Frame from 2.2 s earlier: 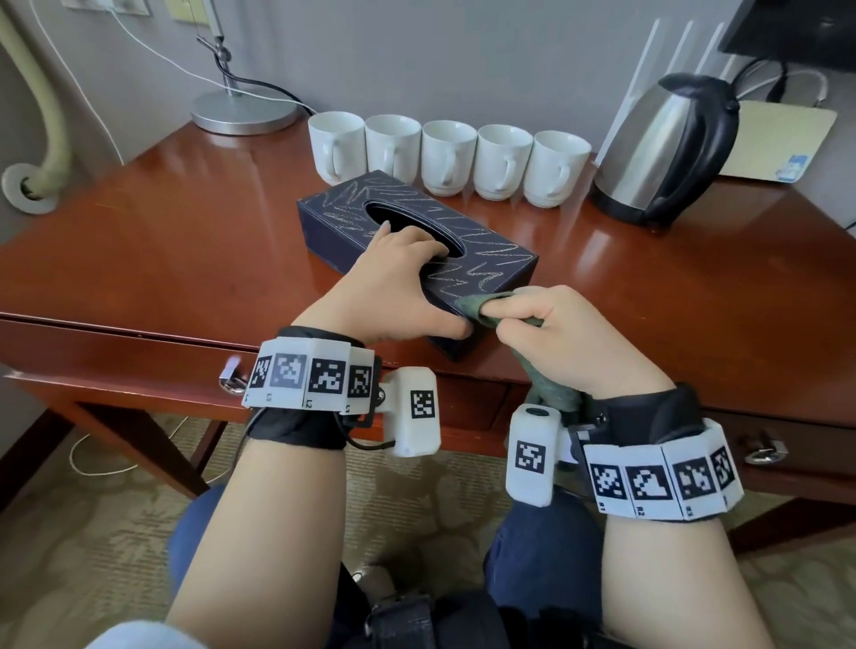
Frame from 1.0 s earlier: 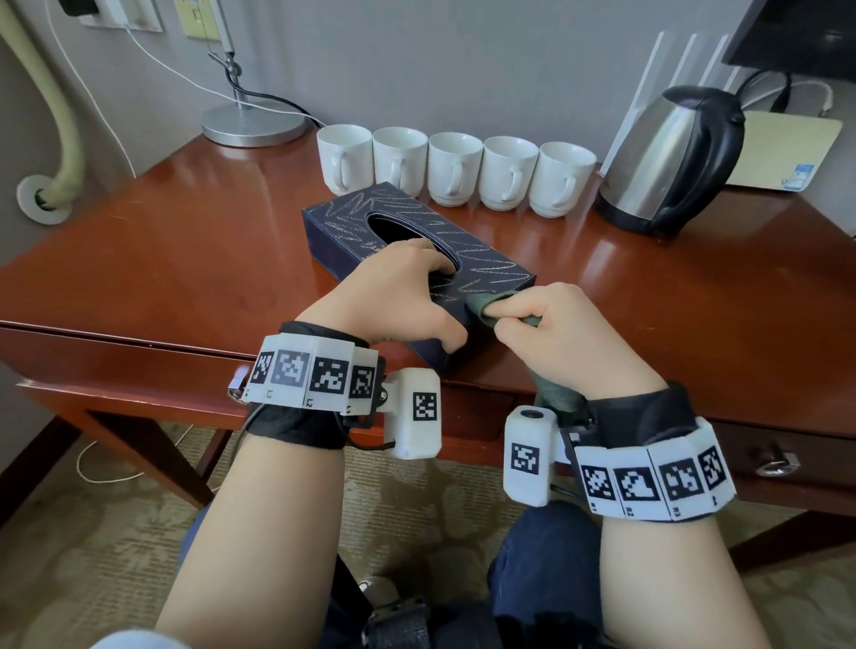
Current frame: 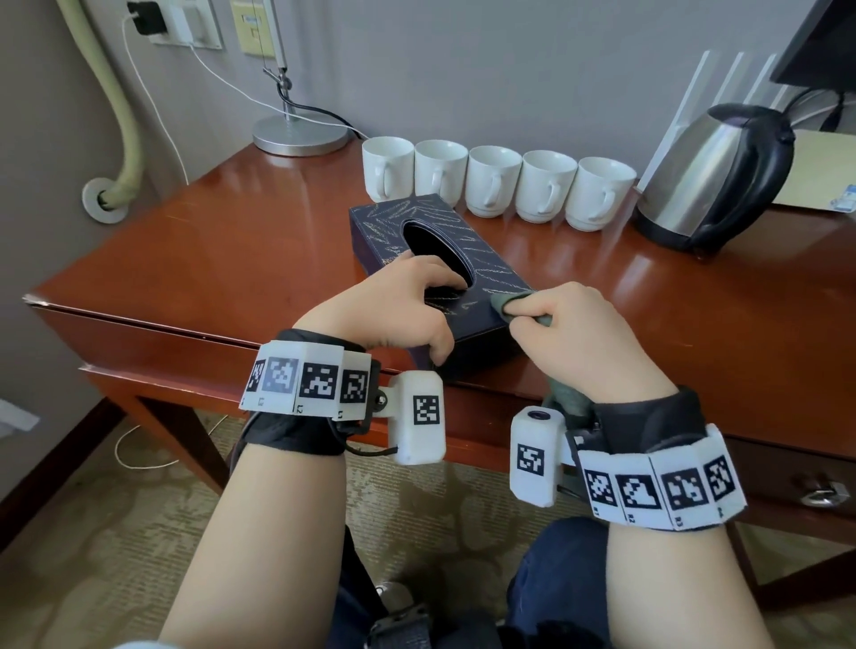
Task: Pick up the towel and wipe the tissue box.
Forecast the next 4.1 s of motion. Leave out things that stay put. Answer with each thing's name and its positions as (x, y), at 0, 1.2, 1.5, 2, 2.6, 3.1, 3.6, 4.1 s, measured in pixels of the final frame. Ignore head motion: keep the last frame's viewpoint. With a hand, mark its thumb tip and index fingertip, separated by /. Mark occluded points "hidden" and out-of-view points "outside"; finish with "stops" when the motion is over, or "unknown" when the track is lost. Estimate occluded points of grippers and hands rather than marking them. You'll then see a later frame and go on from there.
dark tissue box: (439, 270) (421, 269) (420, 269) (420, 269) (425, 275) (414, 273) (421, 273) (414, 272)
green towel: (559, 385) (538, 394) (542, 390) (543, 392) (516, 397) (488, 390) (494, 391) (481, 379)
left hand: (445, 360)/(469, 289) (450, 342)/(436, 269) (448, 342)/(434, 271) (449, 342)/(432, 272) (363, 333)/(411, 275) (436, 350)/(418, 283) (422, 347)/(414, 275) (396, 343)/(335, 203)
right hand: (520, 318)/(492, 305) (492, 332)/(462, 321) (507, 325)/(479, 313) (510, 331)/(483, 312) (470, 343)/(443, 330) (448, 330)/(418, 319) (444, 329)/(417, 320) (432, 313)/(408, 303)

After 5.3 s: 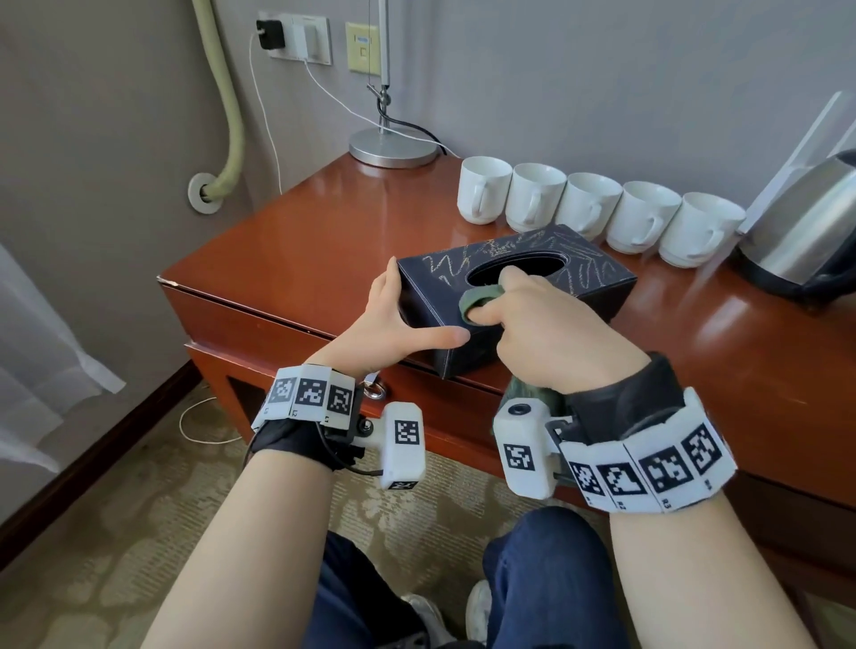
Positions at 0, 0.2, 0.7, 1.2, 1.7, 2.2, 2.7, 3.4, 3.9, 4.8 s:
dark tissue box: (514, 288) (512, 287) (513, 287) (515, 287) (518, 288) (513, 290) (510, 287) (511, 284) (508, 287) (494, 281)
green towel: (519, 380) (522, 371) (512, 378) (525, 388) (531, 396) (533, 397) (528, 408) (531, 380) (534, 403) (574, 370)
left hand: (470, 335)/(419, 260) (466, 333)/(411, 254) (465, 334)/(425, 264) (465, 333)/(432, 266) (466, 330)/(434, 265) (452, 322)/(437, 261) (438, 313)/(433, 257) (438, 316)/(431, 256) (418, 303)/(397, 244) (520, 311)/(498, 273)
right hand: (501, 321)/(453, 304) (497, 311)/(459, 288) (485, 315)/(467, 296) (512, 317)/(487, 290) (515, 321)/(491, 293) (520, 323)/(485, 301) (509, 324)/(483, 295) (517, 306)/(499, 286) (527, 323)/(523, 297) (556, 309)/(529, 283)

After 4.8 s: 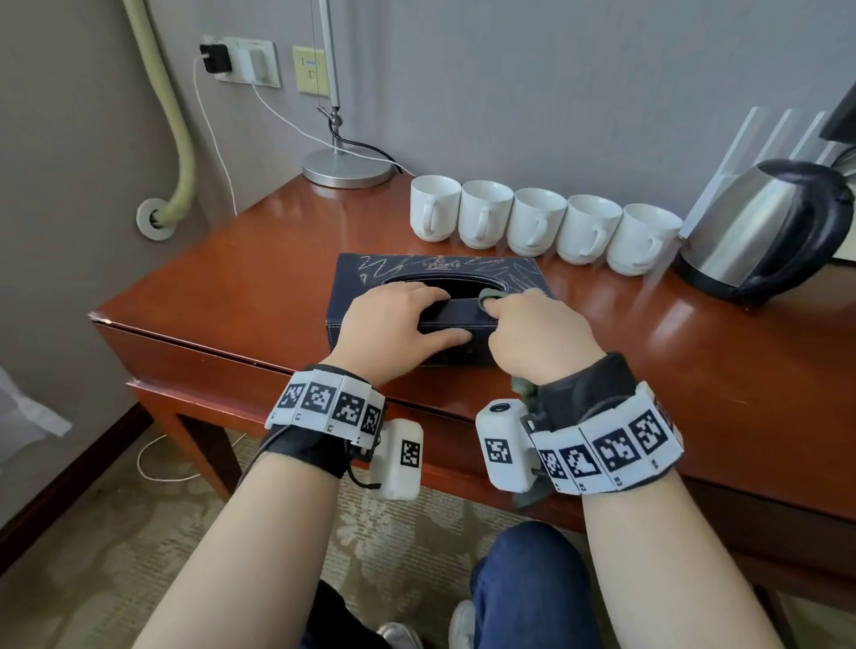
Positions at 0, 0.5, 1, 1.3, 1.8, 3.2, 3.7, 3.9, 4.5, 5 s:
dark tissue box: (441, 302) (440, 302) (441, 302) (441, 303) (440, 304) (428, 313) (410, 309) (409, 308) (403, 309) (401, 307)
green towel: (523, 388) (518, 391) (512, 396) (551, 426) (571, 409) (546, 435) (521, 446) (531, 416) (492, 408) (480, 389)
left hand: (467, 331)/(446, 293) (468, 330)/(447, 292) (467, 328)/(446, 294) (468, 329)/(447, 294) (468, 326)/(448, 292) (418, 255)/(407, 303) (415, 286)/(406, 322) (410, 288)/(406, 325) (409, 286)/(411, 317) (404, 283)/(406, 314)
right hand: (501, 328)/(476, 302) (495, 329)/(469, 301) (494, 330)/(473, 305) (536, 354)/(509, 325) (564, 342)/(540, 309) (519, 360)/(469, 351) (496, 363)/(445, 346) (503, 352)/(456, 319) (443, 333)/(448, 363) (439, 315)/(443, 342)

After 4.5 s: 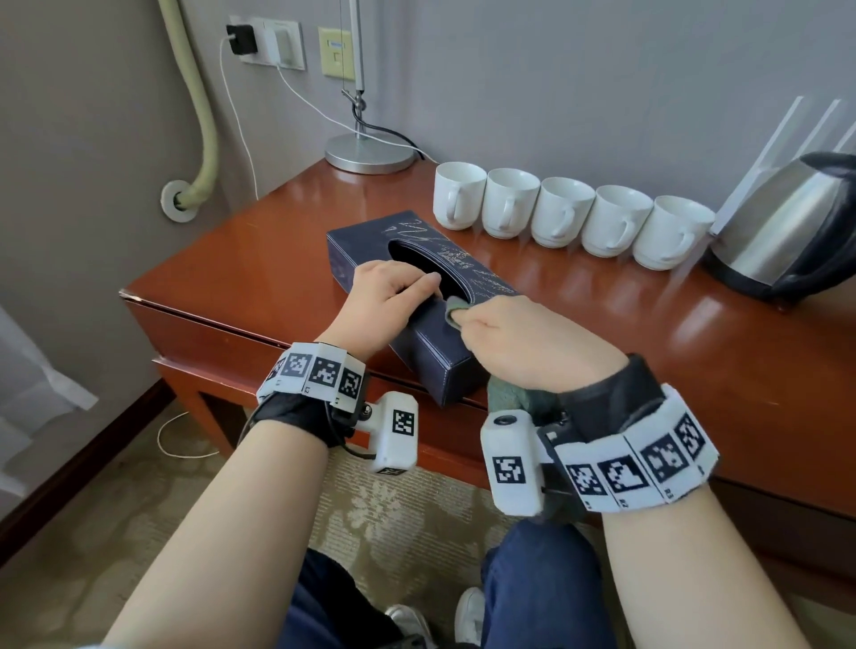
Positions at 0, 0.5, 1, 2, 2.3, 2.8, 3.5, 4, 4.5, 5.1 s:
dark tissue box: (428, 296) (426, 294) (431, 297) (453, 283) (451, 287) (454, 292) (452, 293) (441, 283) (443, 279) (447, 285)
green towel: (516, 397) (505, 378) (562, 411) (571, 399) (539, 408) (524, 398) (535, 376) (510, 383) (517, 359) (493, 365)
left hand: (435, 273)/(435, 304) (431, 269)/(431, 301) (491, 299)/(457, 312) (415, 356)/(455, 292) (395, 342)/(450, 286) (376, 308)/(451, 294) (364, 303)/(438, 294) (471, 314)/(408, 275) (440, 329)/(421, 271) (430, 342)/(425, 284)
right hand: (469, 321)/(472, 351) (466, 302)/(469, 329) (528, 337)/(487, 327) (543, 332)/(505, 316) (509, 345)/(468, 326) (495, 346)/(442, 324) (511, 313)/(470, 289) (487, 321)/(451, 293) (490, 282)/(463, 262) (465, 293)/(439, 275)

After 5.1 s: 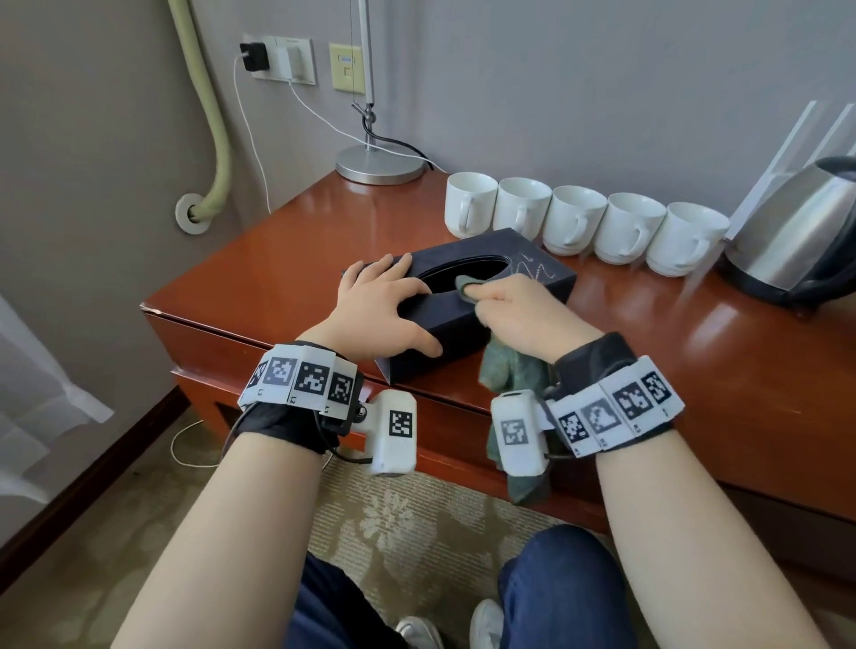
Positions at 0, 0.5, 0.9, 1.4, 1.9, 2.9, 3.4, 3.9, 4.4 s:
dark tissue box: (463, 296) (451, 301) (453, 300) (449, 300) (446, 298) (453, 303) (453, 312) (405, 282) (348, 224)
green towel: (510, 375) (536, 388) (578, 402) (562, 393) (584, 362) (607, 359) stops
left hand: (448, 353)/(440, 294) (418, 345)/(429, 288) (491, 335)/(453, 294) (484, 332)/(447, 291) (485, 333)/(448, 293) (486, 333)/(444, 293) (415, 338)/(380, 294) (344, 295)/(321, 263) (277, 228)/(288, 227)
right hand: (481, 303)/(454, 286) (517, 312)/(491, 287) (583, 320)/(551, 297) (554, 323)/(518, 294) (497, 266)/(514, 281) (604, 291)/(601, 307) (567, 336)/(570, 346) (452, 285)/(474, 274) (379, 240)/(399, 239)

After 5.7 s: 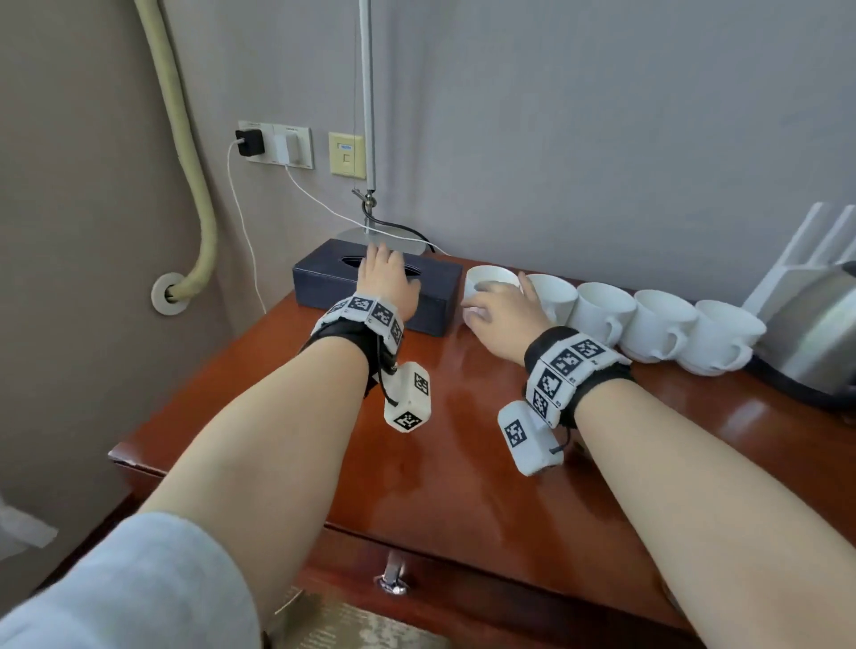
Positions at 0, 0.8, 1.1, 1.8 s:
green towel: hidden (651, 495) (655, 496) (682, 546)
left hand: (410, 279)/(393, 253) (489, 340)/(476, 320) (496, 327)/(478, 304) (671, 523)/(660, 480)
right hand: (472, 308)/(458, 304) (609, 471)/(615, 445) (610, 467)/(613, 438) (701, 546)/(682, 483)

